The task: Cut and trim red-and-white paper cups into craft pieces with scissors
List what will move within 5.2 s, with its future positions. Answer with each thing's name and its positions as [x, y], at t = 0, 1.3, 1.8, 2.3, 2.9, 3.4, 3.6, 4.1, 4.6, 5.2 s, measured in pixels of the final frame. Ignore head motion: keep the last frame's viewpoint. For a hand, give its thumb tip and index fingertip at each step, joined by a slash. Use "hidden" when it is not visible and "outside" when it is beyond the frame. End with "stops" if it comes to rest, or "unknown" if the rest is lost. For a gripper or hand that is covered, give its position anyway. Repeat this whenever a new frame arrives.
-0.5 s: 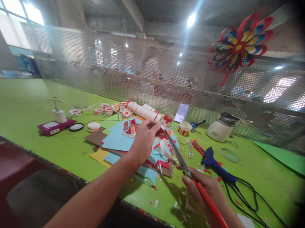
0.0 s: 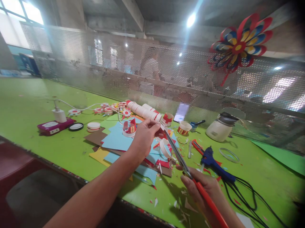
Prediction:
right hand: [182, 176]/[176, 170] [185, 179]/[175, 173] [184, 180]/[177, 178] [183, 179]/[176, 175] [183, 179]/[178, 179] [184, 176]/[176, 176] [184, 176]/[176, 175] [184, 176]/[176, 171] stops

